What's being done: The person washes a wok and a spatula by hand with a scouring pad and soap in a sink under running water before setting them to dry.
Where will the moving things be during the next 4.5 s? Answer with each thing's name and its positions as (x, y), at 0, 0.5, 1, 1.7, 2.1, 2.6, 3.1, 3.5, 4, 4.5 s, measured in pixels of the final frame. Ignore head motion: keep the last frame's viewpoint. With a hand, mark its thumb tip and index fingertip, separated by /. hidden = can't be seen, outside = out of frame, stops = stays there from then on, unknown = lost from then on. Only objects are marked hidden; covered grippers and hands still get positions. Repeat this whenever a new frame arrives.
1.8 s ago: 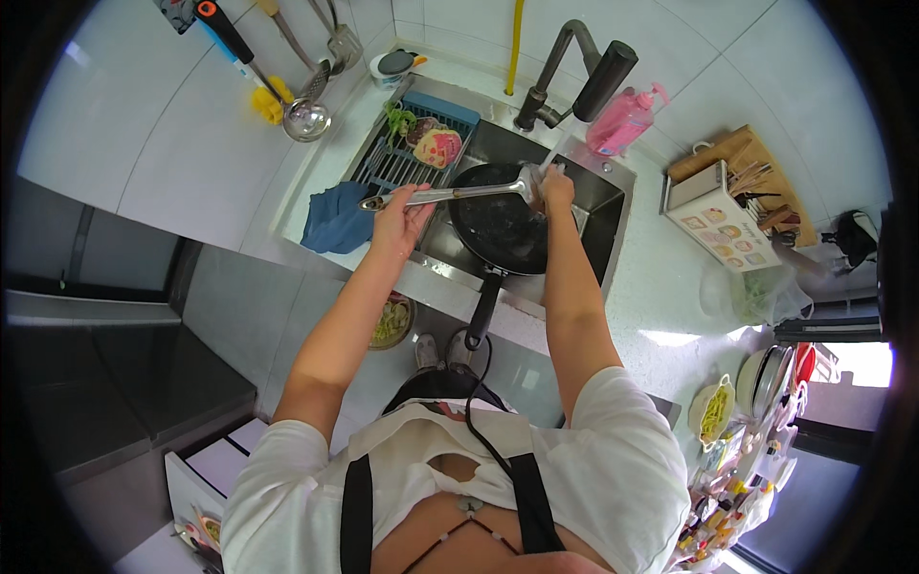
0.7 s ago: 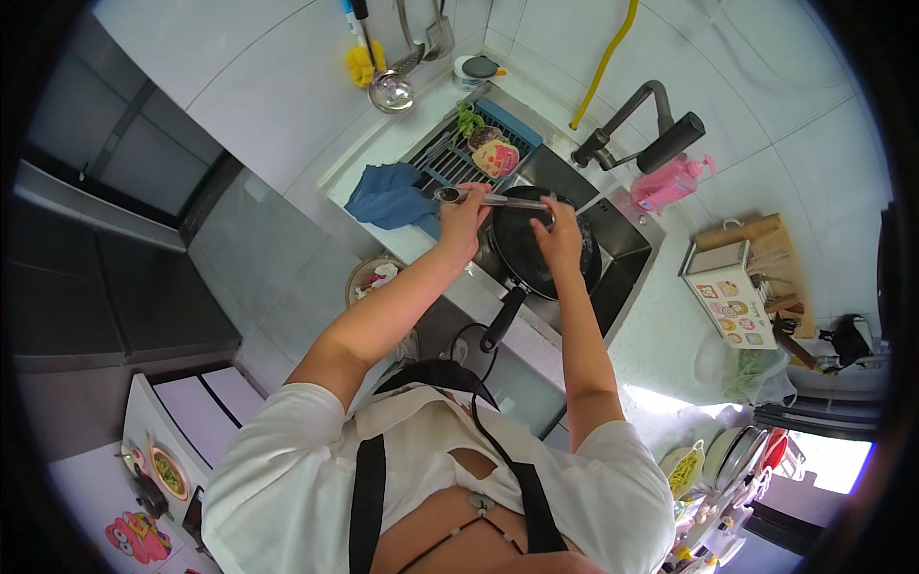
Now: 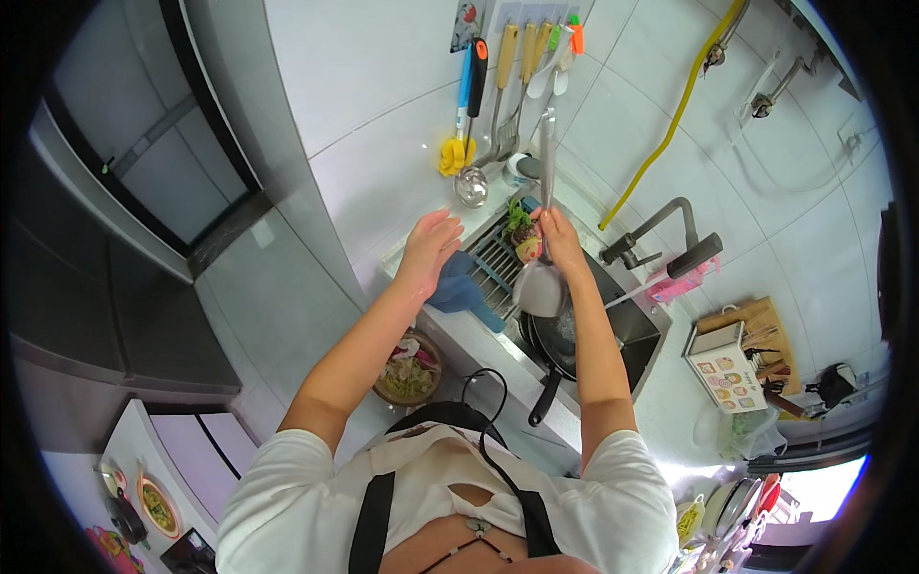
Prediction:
metal spatula: (546, 215) (550, 130) (576, 117) (550, 202) (513, 241) (488, 267) (467, 289) (480, 282) stops
blue cloth: (459, 287) (459, 287) (459, 287) (459, 287) (459, 287) (452, 279) (428, 224) (439, 243) stops
left hand: (452, 223)/(449, 213) (421, 246)/(426, 242) (435, 248)/(440, 245) (427, 276)/(432, 275) (417, 291)/(422, 289) (438, 298)/(436, 276) (416, 233)/(409, 229) (417, 271)/(419, 252) (494, 316)/(503, 301) (529, 378)/(529, 367)
right hand: (543, 213)/(536, 218) (554, 141)/(544, 136) (576, 134)/(579, 115) (544, 201)/(542, 201) (504, 251)/(512, 245) (488, 276)/(485, 271) (473, 298)/(466, 289) (508, 333)/(504, 317) (600, 376)/(601, 368) (584, 347)/(582, 334)

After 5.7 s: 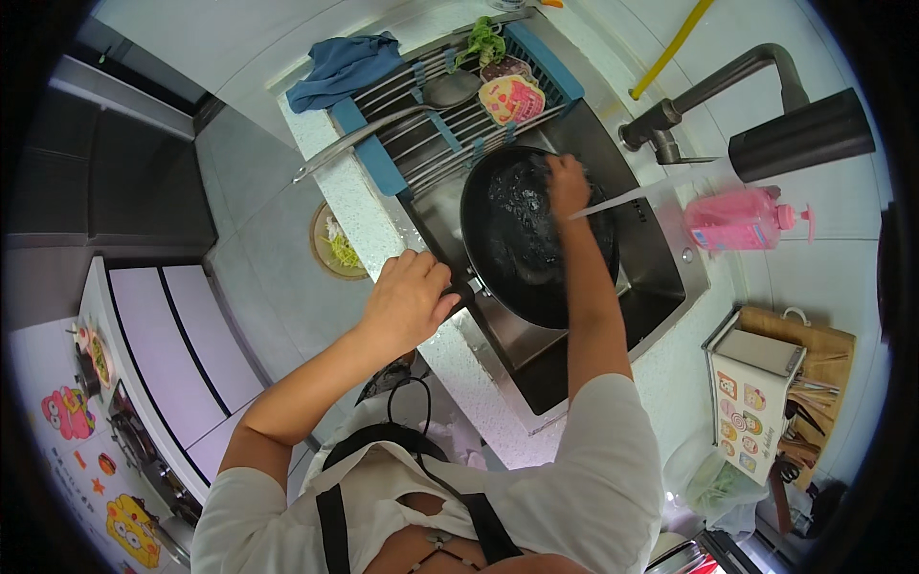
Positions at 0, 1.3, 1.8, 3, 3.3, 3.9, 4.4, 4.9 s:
steel wool scouring pad: (550, 174) (470, 222) (587, 245) (490, 265) (579, 247) (540, 165) (598, 212) (553, 309)
left hand: (450, 299)/(443, 286) (453, 292)/(446, 284) (459, 301)/(453, 292) (459, 306)/(454, 296) (461, 307)/(455, 296) (458, 308)/(454, 299) stops
right hand: (549, 177)/(545, 163) (472, 227)/(466, 216) (573, 261)/(582, 236) (494, 276)/(492, 267) (560, 269)/(559, 249) (535, 171)/(540, 156) (597, 209)/(599, 202) (555, 311)/(548, 295)

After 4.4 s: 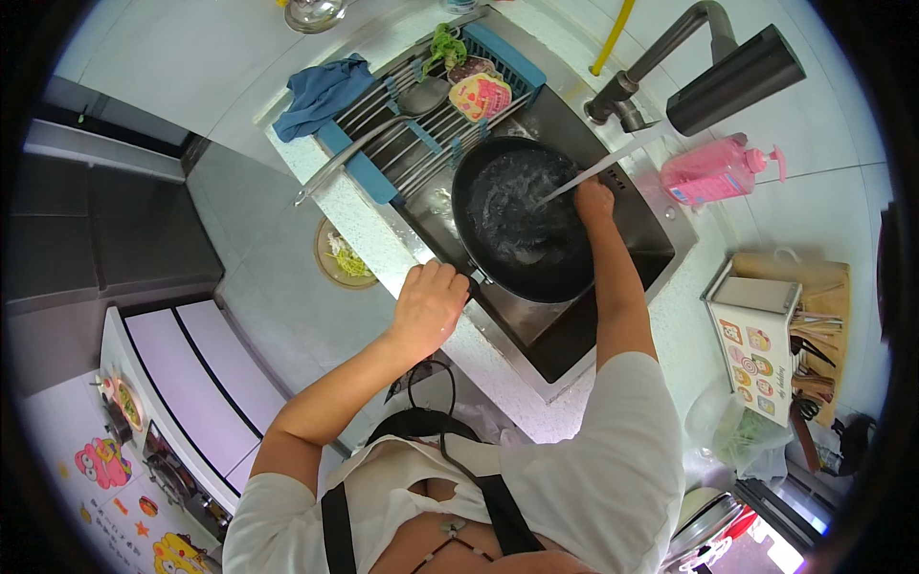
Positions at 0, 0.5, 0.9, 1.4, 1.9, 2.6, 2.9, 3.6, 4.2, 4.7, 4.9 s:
black wok: (526, 222) (531, 222) (529, 223) (527, 221) (527, 225) (526, 233) (517, 241) (517, 241) (515, 235) stops
steel wool scouring pad: (584, 188) (553, 285) (582, 245) (541, 164) (476, 169) (498, 162) (548, 192) (470, 173) (589, 228) (542, 286) (486, 246)
left hand: (462, 296)/(459, 290) (465, 298)/(462, 290) (465, 299)/(462, 291) (464, 299)/(461, 289) (459, 285)/(463, 269) (449, 327)/(431, 309) (412, 301)/(399, 281) (403, 257)/(393, 248) (422, 286)/(393, 270) stops
right hand: (583, 185)/(584, 179) (555, 287)/(547, 273) (577, 243)/(577, 228) (528, 164)/(536, 156) (472, 167)/(472, 156) (504, 155)/(513, 143) (546, 200)/(559, 181) (465, 165)/(465, 162) (585, 238)/(585, 232) (537, 294)/(534, 281) (478, 249)/(481, 239)

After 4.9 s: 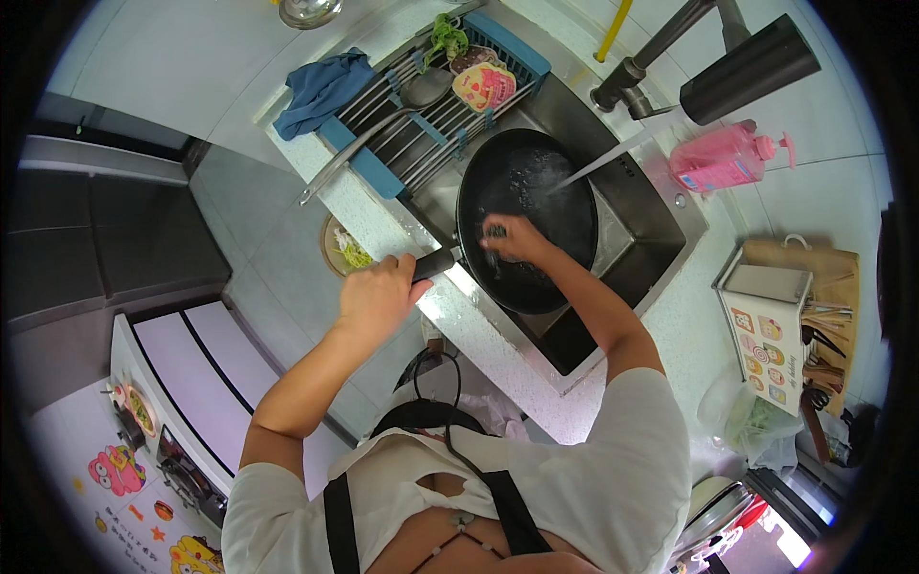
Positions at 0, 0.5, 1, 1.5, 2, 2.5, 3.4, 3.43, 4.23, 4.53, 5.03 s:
black wok: (526, 222) (521, 217) (516, 216) (521, 219) (523, 224) (528, 228) (583, 270) (587, 270) (585, 242) (576, 238) (562, 223)
steel wool scouring pad: (494, 238) (564, 240) (557, 148) (501, 259) (553, 271) (579, 276) (702, 295) (704, 295) (599, 220) (590, 186) (558, 182)
left hand: (428, 285)/(400, 273) (424, 286)/(397, 275) (422, 287)/(396, 274) (428, 288)/(404, 276) (428, 287)/(403, 275) (422, 273)/(408, 259) (437, 288)/(436, 280) (439, 289)/(439, 281) (483, 252)/(481, 264) (487, 228)/(509, 212) (488, 215)/(514, 196)
right hand: (487, 242)/(490, 231) (561, 244)/(561, 232) (544, 154)/(557, 142) (497, 266)/(498, 259) (541, 268)/(545, 263) (572, 284)/(575, 264) (700, 297)/(709, 296) (700, 299)/(709, 297) (593, 226)/(608, 204) (577, 180)/(591, 167) (556, 170)/(571, 161)

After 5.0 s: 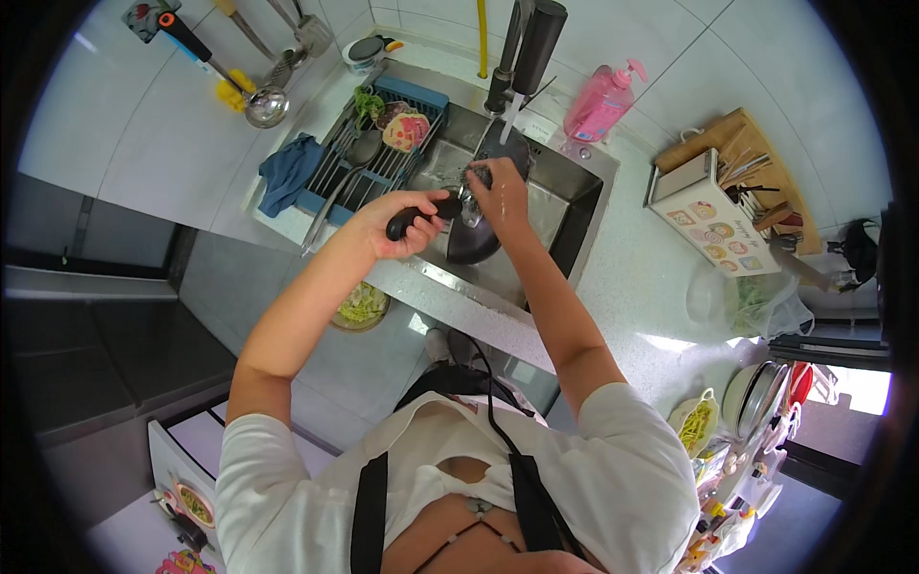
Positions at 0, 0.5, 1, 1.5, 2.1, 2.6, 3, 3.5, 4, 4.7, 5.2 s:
black wok: (484, 198) (475, 183) (487, 193) (474, 178) (472, 177) (472, 177) (473, 178) (475, 178) (481, 191) (485, 196) (475, 188)
steel wool scouring pad: (478, 177) (521, 160) (518, 140) (494, 140) (499, 142) (493, 138) (494, 150) (494, 154) (483, 146) (492, 139) (486, 122)
left hand: (432, 209)/(448, 194) (424, 228)/(430, 225) (431, 244)/(428, 237) (422, 241)/(415, 235) (424, 246)/(418, 240) (425, 246)/(420, 241) (431, 247)/(425, 241) (432, 244)/(426, 239) (444, 246)/(439, 240) (454, 248)/(446, 248) (422, 267)/(421, 256)
right hand: (473, 169)/(482, 159) (509, 156)/(518, 147) (506, 140)/(514, 133) (488, 142)/(494, 138) (488, 146)/(498, 137) (485, 146)/(494, 136) (492, 153)/(499, 142) (490, 155)/(499, 144) (473, 155)/(485, 143) (483, 146)/(495, 137) (485, 126)/(489, 119)

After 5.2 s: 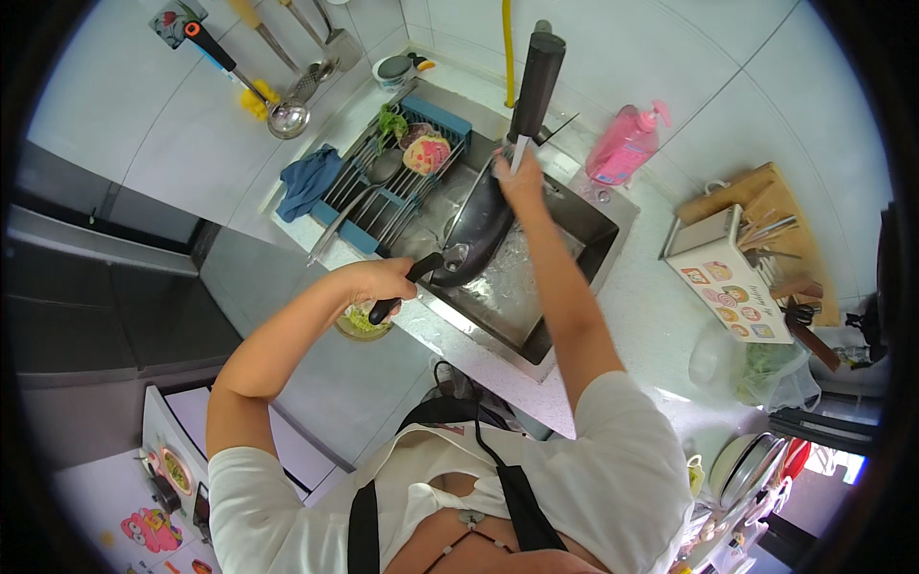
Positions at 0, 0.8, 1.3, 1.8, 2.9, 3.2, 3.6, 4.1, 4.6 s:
steel wool scouring pad: (504, 155) (487, 226) (521, 218) (531, 218) (571, 213) (487, 206) (564, 207) (566, 244) (515, 245)
left hand: (414, 295)/(417, 284) (422, 268)/(420, 265) (423, 257)/(427, 262) (435, 266)/(450, 275) (446, 276)/(458, 279) (445, 270)/(458, 272) (453, 271)/(465, 274) (448, 262)/(460, 263) (446, 273)/(458, 275)
right hand: (502, 159)/(507, 152) (484, 240)/(485, 217) (517, 223)/(521, 207) (527, 225)/(532, 212) (563, 212)/(572, 207) (490, 213)/(493, 195) (551, 206)/(556, 199) (556, 249)/(564, 233) (520, 249)/(529, 227)

